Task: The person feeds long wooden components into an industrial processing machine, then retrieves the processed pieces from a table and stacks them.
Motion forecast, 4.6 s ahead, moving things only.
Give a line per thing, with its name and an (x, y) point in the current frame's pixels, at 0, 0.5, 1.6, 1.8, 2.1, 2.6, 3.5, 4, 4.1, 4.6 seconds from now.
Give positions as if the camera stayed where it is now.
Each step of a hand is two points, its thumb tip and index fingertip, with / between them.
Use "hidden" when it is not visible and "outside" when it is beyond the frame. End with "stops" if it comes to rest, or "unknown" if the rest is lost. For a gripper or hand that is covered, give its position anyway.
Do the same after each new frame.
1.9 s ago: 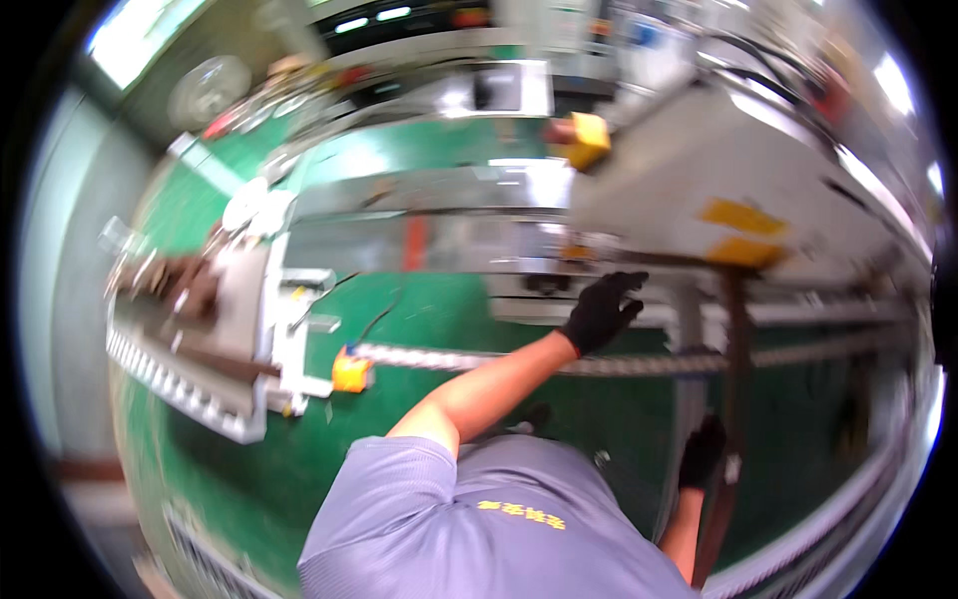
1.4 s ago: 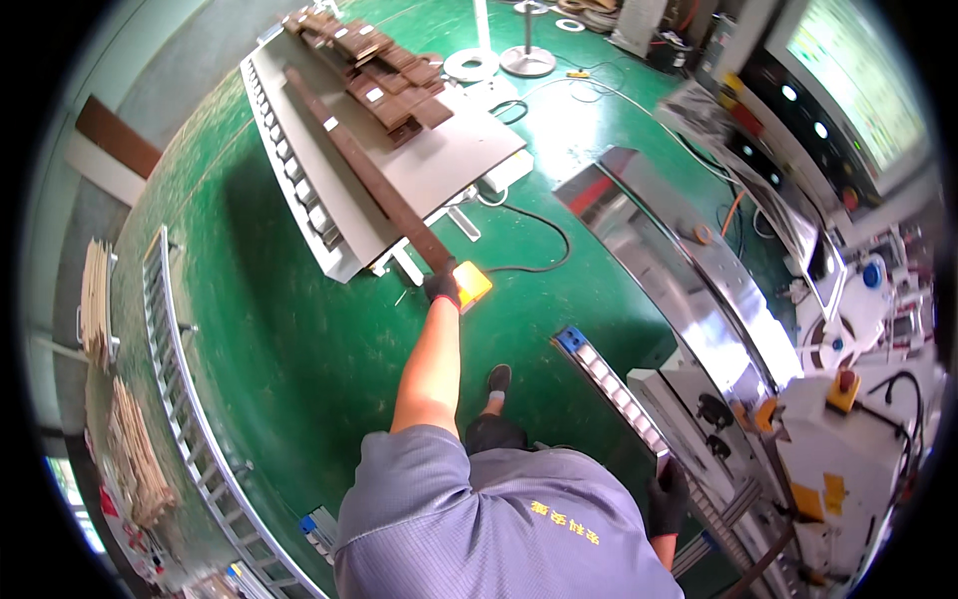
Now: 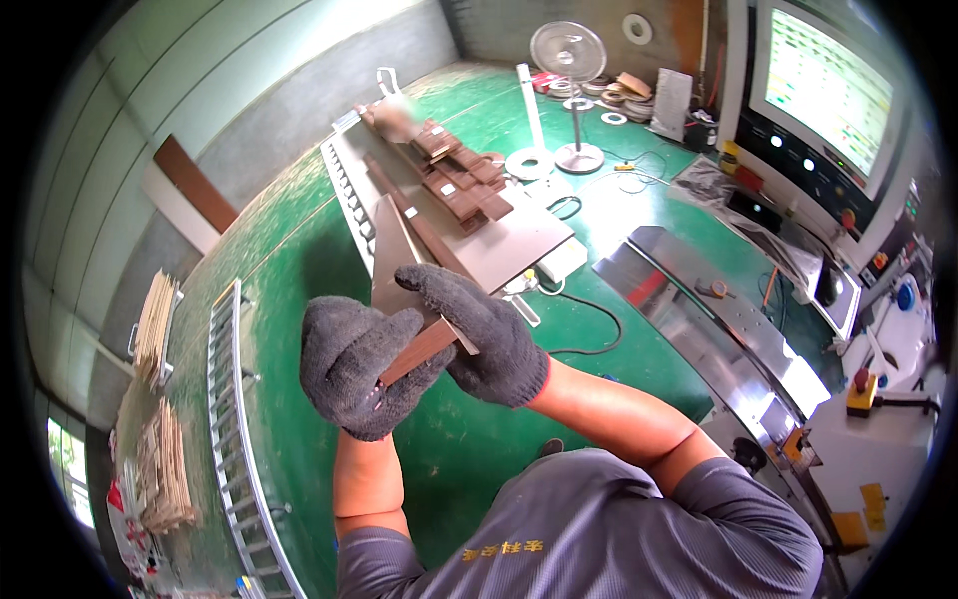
long brown wooden board: (398, 277) (443, 245) (567, 337) (664, 348) (755, 406) (717, 510) (758, 485) (780, 515) (782, 526) (783, 568)
small metal scraper blade: (460, 337) (508, 284) hidden hidden hidden hidden hidden hidden hidden hidden
left hand: (449, 342)/(414, 323) (513, 314)/(486, 300) (558, 331)/(588, 338) (670, 375)/(693, 394) (728, 445)/(734, 459) (734, 478)/(747, 437) (735, 482)/(753, 444) (753, 506)/(769, 467) (756, 515)/(775, 476) (784, 532)/(804, 509)
right hand: (442, 342)/(411, 275) (473, 314)/(472, 228) (799, 565)/(822, 562) (753, 597)/(802, 581) outside/(703, 576) outside (652, 547)/(688, 541) (671, 573)/(705, 563) (677, 578)/(699, 576) outside/(749, 595)

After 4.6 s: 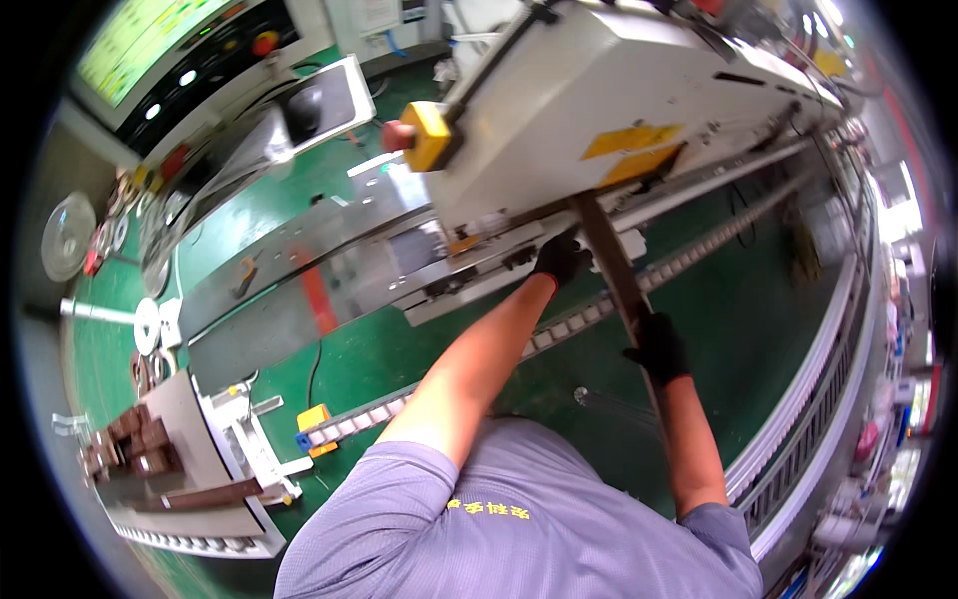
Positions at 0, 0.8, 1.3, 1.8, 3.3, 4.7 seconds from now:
long brown wooden board: (217, 494) (223, 503) (253, 580) hidden (291, 446) (485, 365)
small metal scraper blade: hidden (377, 387) (273, 465) outside hidden hidden
left hand: (589, 256)/(579, 219) (271, 477)/(268, 479) (367, 577)/(366, 576) unknown
right hand: (629, 353)/(643, 311) (396, 399)/(373, 381) (288, 468)/(264, 462) unknown

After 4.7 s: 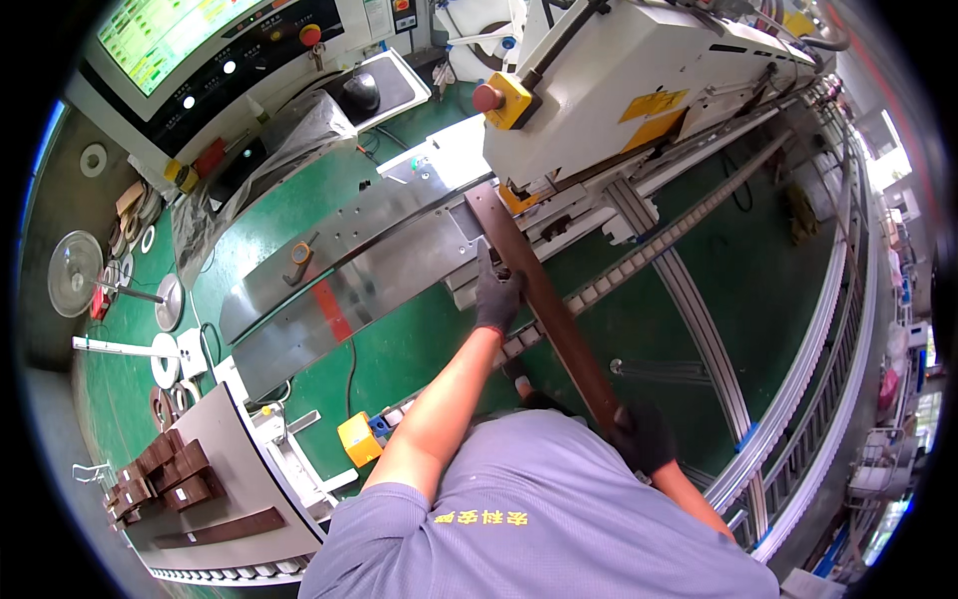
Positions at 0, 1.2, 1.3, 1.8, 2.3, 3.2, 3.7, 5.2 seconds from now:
long brown wooden board: (551, 314) (570, 293) (574, 291) (628, 267) (669, 215) hidden hidden hidden
long brown wooden board: (217, 532) (217, 532) (217, 532) (217, 532) (217, 532) (233, 540) (261, 590) outside
left hand: (520, 274)/(484, 244) (540, 262)/(512, 231) (543, 261)/(515, 228) (599, 226)/(570, 197) (496, 223)/(477, 205) (302, 506)/(305, 527) (346, 590)/(326, 593) outside
right hand: (614, 427)/(621, 408) (598, 366)/(608, 354) (602, 361)/(612, 351) (649, 326)/(654, 307) (681, 283)/(677, 264) (434, 400)/(411, 389) (313, 488)/(275, 499) (292, 598)/outside

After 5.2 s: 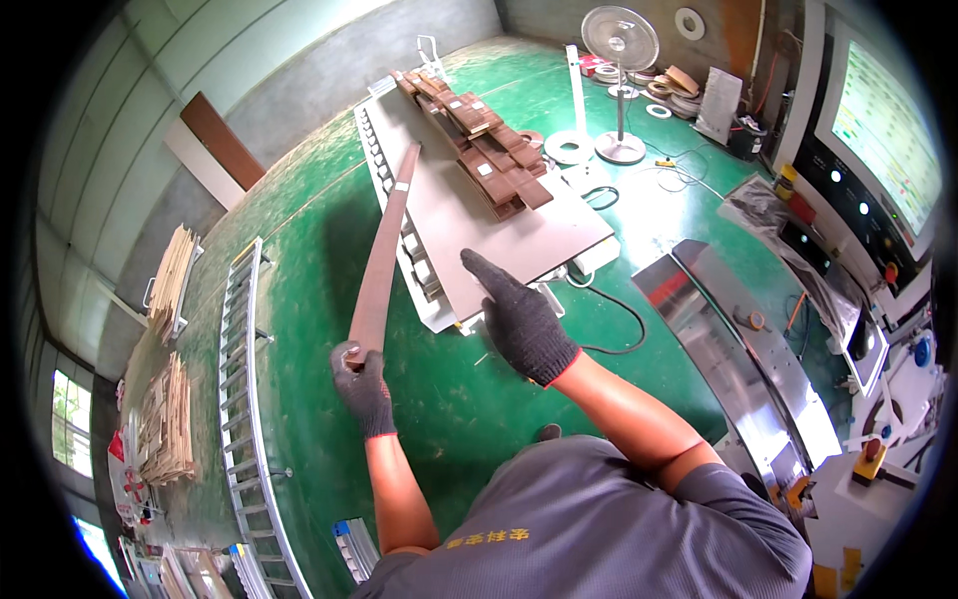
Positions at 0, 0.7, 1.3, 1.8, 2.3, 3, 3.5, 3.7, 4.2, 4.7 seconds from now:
long brown wooden board: (383, 255) (474, 227) (447, 168) (557, 377) (630, 546) (641, 559) (750, 518) (748, 519) (746, 525) (744, 530)
left hand: (374, 350)/(351, 339) (492, 300)/(467, 274) (500, 301)/(519, 249) (518, 284)/(523, 286) (664, 483)/(665, 488) (708, 487)/(721, 465) (734, 506)/(760, 471) (736, 513)/(754, 481) (735, 516)/(751, 484) (732, 521)/(754, 487)
right hand: (493, 307)/(471, 254) (500, 300)/(482, 214) (581, 349)/(617, 295) outside outside outside (656, 550)/(672, 559) (656, 556)/(673, 564) (649, 563)/(675, 568) (653, 568)/(685, 570)

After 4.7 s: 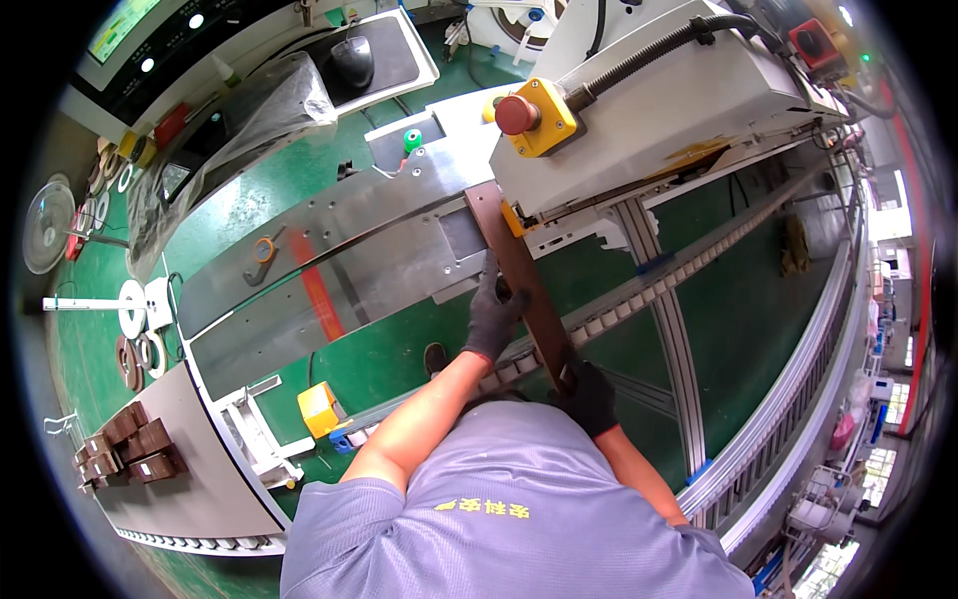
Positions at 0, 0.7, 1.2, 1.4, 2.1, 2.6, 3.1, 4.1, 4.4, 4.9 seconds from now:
long brown wooden board: (539, 311) (561, 313) (614, 284) (651, 286) (777, 386) (777, 386) hidden hidden hidden hidden
short brown board with label: (151, 469) (151, 469) (151, 469) (151, 469) (151, 469) (151, 469) (151, 469) (148, 468) (152, 477) (160, 493)
stack of short brown boards: (159, 476) (159, 476) (159, 476) (159, 476) (159, 476) (159, 476) (159, 476) (159, 478) (160, 480) (165, 495)
small metal scraper blade: hidden hidden hidden hidden hidden hidden hidden (206, 436) (208, 447) (195, 474)
left hand: (524, 296)/(491, 254) (543, 284)/(511, 242) (581, 256)/(551, 216) (581, 245)/(556, 214) (531, 292)/(535, 283) (468, 354)/(465, 334) (365, 508)/(361, 498) (183, 453)/(198, 458) (186, 465)/(199, 465) (198, 493)/(197, 490)
right hand: (552, 396)/(568, 355) (570, 384)/(583, 341) (609, 353)/(617, 325) (617, 338)/(621, 316) (585, 377)/(579, 371) (558, 420)/(556, 408) (412, 468)/(402, 455) (184, 404)/(184, 415) (191, 422)/(192, 435) (197, 489)/(195, 473)

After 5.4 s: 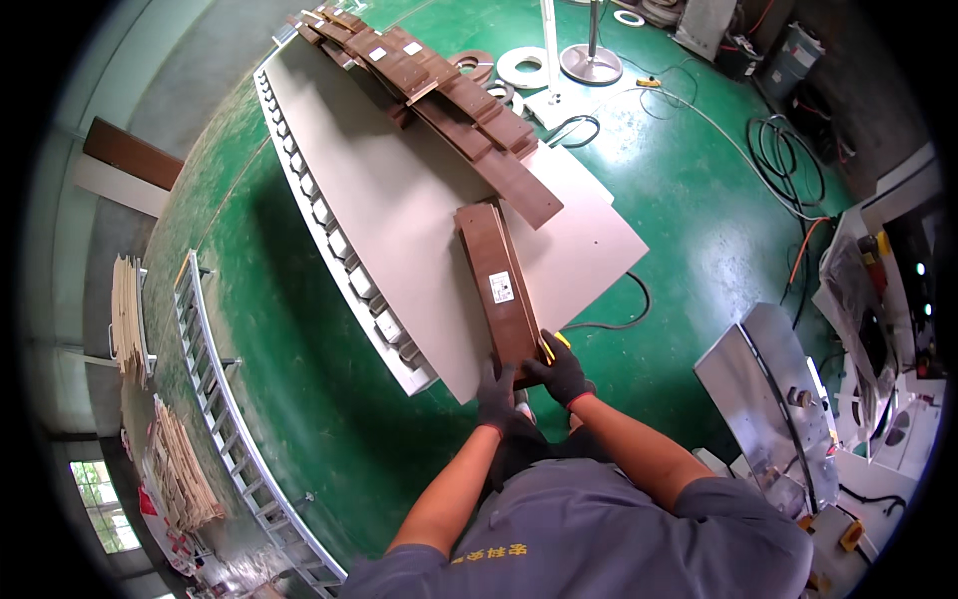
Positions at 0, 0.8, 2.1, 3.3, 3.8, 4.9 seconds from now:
short brown board with label: (500, 289) (472, 348) outside (791, 546) (793, 579) outside
stack of short brown boards: (509, 297) (521, 330) stops
short brown board with label: hidden (507, 330) (507, 330) (507, 330) (507, 330) (483, 296)
small metal scraper blade: (546, 352) (608, 424) (688, 572) hidden hidden hidden
left hand: (511, 364)/(501, 356) (456, 394)/(453, 382) outside/(690, 586) (740, 518)/(760, 484) (757, 545)/(779, 511) (466, 339)/(464, 334)
right hand: (527, 362)/(546, 332) (596, 436)/(608, 405) (660, 590)/(683, 567) (689, 553)/(700, 561) (709, 573)/(720, 582) (708, 514)/(727, 493)

